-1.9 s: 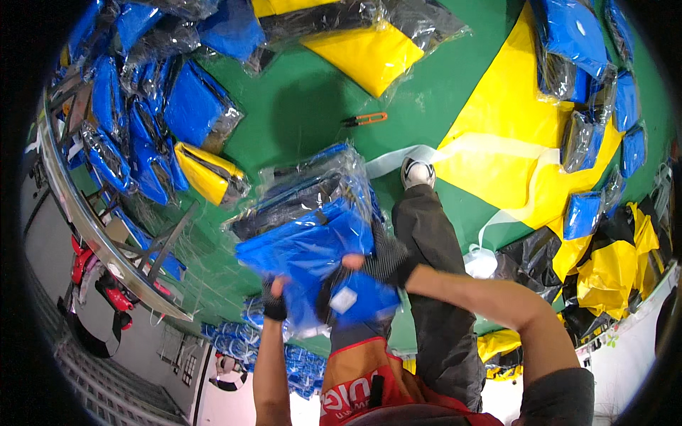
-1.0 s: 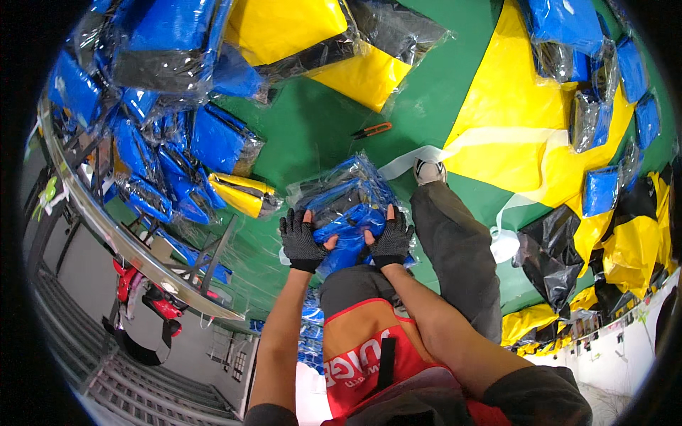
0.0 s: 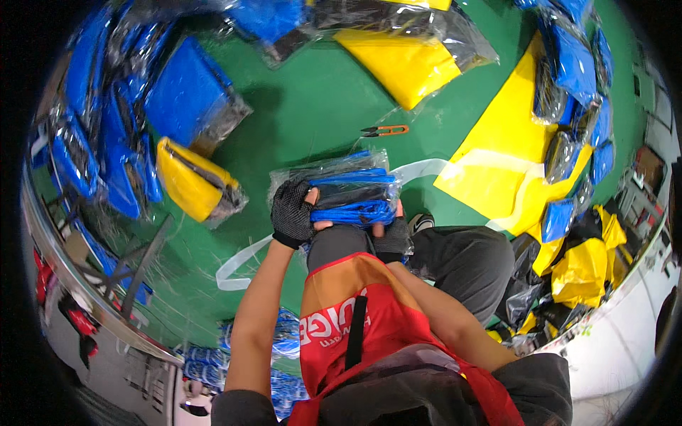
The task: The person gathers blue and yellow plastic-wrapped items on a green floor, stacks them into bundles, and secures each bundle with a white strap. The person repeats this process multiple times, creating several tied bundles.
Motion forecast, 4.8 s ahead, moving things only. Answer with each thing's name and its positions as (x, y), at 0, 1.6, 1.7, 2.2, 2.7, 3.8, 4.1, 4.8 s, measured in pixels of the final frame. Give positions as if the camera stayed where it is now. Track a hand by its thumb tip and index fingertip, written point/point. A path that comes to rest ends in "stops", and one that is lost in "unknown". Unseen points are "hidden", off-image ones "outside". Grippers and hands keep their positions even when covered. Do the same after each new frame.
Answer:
bundle of blue wrapped packets: (343, 194) (328, 193) (328, 193) (328, 193) (328, 193) (328, 193) (328, 193) (357, 216)
white strap: (458, 162) (375, 197) (372, 189) (418, 286) (359, 227) (400, 218) (380, 210) (409, 204)
left hand: (326, 221)/(307, 191) (368, 259)/(365, 249) (361, 238)/(361, 225) (379, 394)/(379, 370) (340, 317)/(330, 308) (336, 329)/(348, 324) (336, 318)/(347, 311) (369, 273)/(366, 267)
right hand: (380, 215)/(396, 197) (357, 282)/(355, 257) (344, 314)/(342, 294) (406, 293)/(398, 288) (408, 276)/(413, 261) (416, 342)/(407, 325) (441, 327)/(407, 327) (353, 140)/(364, 139)

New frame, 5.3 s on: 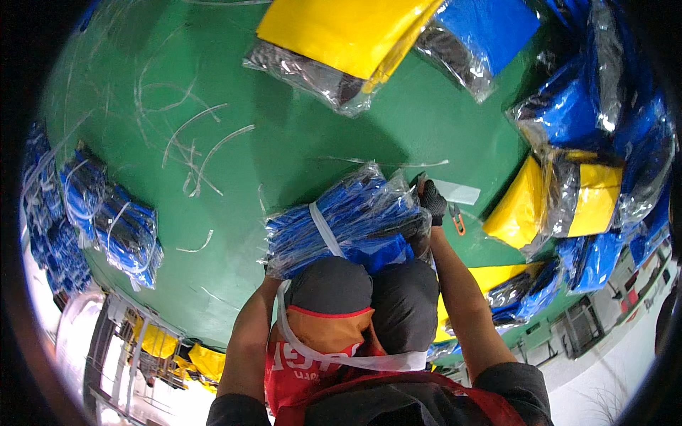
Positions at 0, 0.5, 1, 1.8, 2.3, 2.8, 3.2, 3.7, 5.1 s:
bundle of blue wrapped packets: (346, 224) (342, 234) (342, 223) (346, 261) (355, 225) stops
white strap: (325, 229) (322, 260) (339, 264) (336, 260) (352, 219) (358, 224) (363, 235) (359, 249) (354, 236)
left hand: (288, 259)/(281, 250) (288, 252)/(282, 244) (268, 240)/(263, 230) (261, 284)/(265, 274) (252, 281)/(247, 276) (233, 230)/(238, 248) (267, 294)/(265, 309) (330, 260)/(321, 231) (339, 221)/(323, 202)
right hand: (412, 184)/(422, 188) (410, 186)/(414, 190) (414, 205)/(404, 208) (392, 308)/(398, 308) (404, 284)/(406, 274) (465, 251)/(456, 264) (440, 290)/(424, 297) (346, 243)/(347, 234) (350, 213)/(365, 219)

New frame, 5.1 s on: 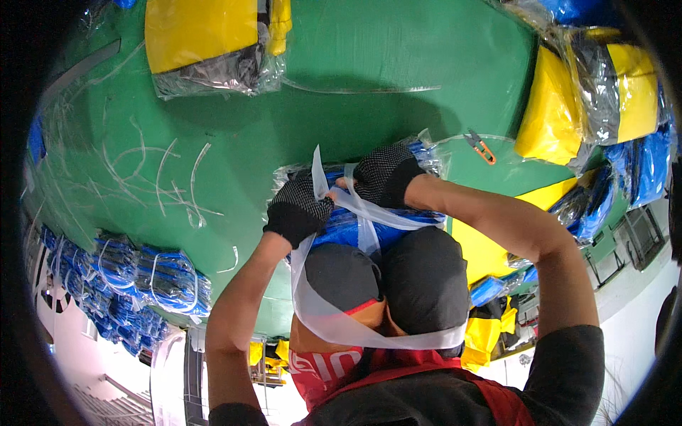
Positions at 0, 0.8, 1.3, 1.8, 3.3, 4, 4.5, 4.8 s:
white strap: (360, 209) (372, 191) (364, 178) (383, 241) (339, 290) (316, 308) (321, 302) (376, 302)
left hand: (337, 199)/(314, 183) (294, 271)/(295, 273) (295, 260)/(300, 262) (294, 225)/(299, 225) (318, 269)/(314, 268) (234, 270)/(251, 256) (298, 257)/(296, 252) (289, 258)/(304, 260)
right hand: (342, 187)/(367, 183) (366, 158)/(371, 163) (361, 176)/(379, 173) (381, 287)/(379, 280) (284, 241)/(289, 237) (310, 282)/(306, 276) (300, 278)/(301, 266) (315, 296)/(320, 276)

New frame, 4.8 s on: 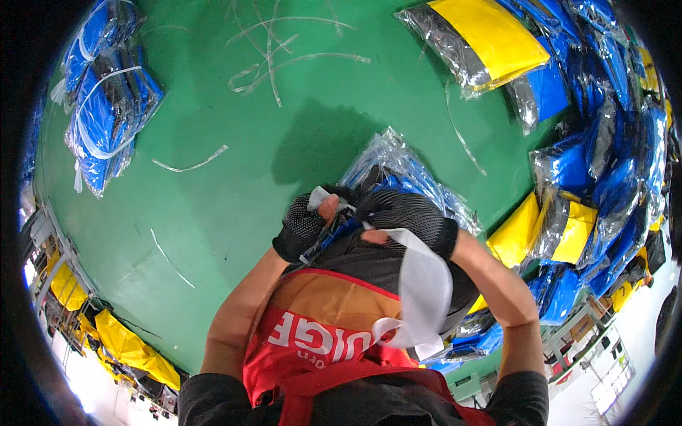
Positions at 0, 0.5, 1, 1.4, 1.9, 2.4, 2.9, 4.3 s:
white strap: (421, 272) (443, 242) (350, 243) (336, 252) (323, 283) (312, 272) (349, 254) (424, 262)
left hand: (335, 192)/(332, 209) (348, 201)/(342, 214) (334, 201)/(340, 202) (326, 191)/(338, 192) (296, 265)/(299, 258) (348, 212)/(344, 200) (323, 189)/(318, 186) (393, 256)/(388, 241)
right hand: (365, 237)/(369, 225) (380, 190)/(396, 198) (305, 187)/(324, 176) (326, 218)/(330, 206) (337, 207)/(361, 209) (348, 206)/(350, 203) (344, 205)/(350, 201) (435, 305)/(440, 286)

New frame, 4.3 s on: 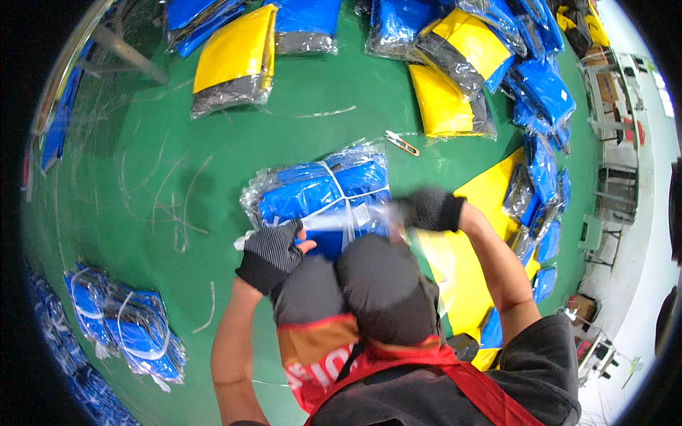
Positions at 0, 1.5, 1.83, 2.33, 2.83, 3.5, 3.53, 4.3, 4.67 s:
bundle of blue wrapped packets: (323, 199) (323, 210) (323, 215) (325, 221) (325, 221) (325, 221) (325, 221) (341, 194) (275, 209)
white strap: (341, 220) (347, 251) (345, 251) (326, 269) (278, 281) (275, 239) (276, 239) (248, 281) (248, 281)
orange thread snips: (403, 144) (403, 144) (403, 144) (387, 134) (372, 163) (275, 284) (275, 281) hidden hidden
left hand: (311, 243)/(298, 238) (378, 239)/(373, 202) (370, 237)/(365, 220) (316, 293)/(309, 279) (271, 260)/(243, 255) (239, 282)/(257, 285) (241, 282)/(259, 285) (258, 249)/(254, 234) (228, 264)/(218, 253)
right hand: (392, 236)/(390, 217) (389, 198)/(387, 195) (382, 202)/(380, 209) (387, 140)/(387, 131) (374, 151)/(361, 150) (261, 275)/(269, 292) (260, 272)/(267, 289) (432, 176)/(425, 168) (326, 154)/(310, 157)

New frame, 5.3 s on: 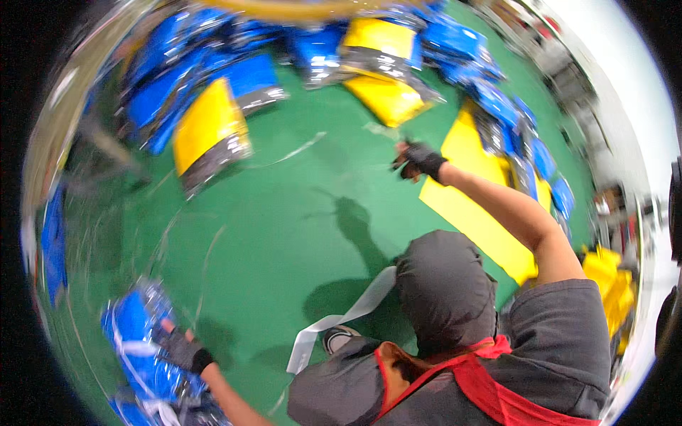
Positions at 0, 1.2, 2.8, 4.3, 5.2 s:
bundle of blue wrapped packets: (149, 343) hidden hidden hidden (369, 133)
white strap: (346, 314) (439, 210) (471, 65) (419, 179) (419, 179)
blue wrapped packet: (493, 103) (493, 103) (493, 103) (493, 103) (464, 117)
left hand: (188, 335)/(163, 325) (381, 123)/(373, 122) (244, 90)/(239, 91) (182, 165)/(176, 170) (402, 134)/(398, 142)
right hand: (392, 157)/(392, 162) (523, 266)/(520, 265) (636, 134)/(644, 123) (488, 155)/(489, 150) (467, 146)/(467, 142)

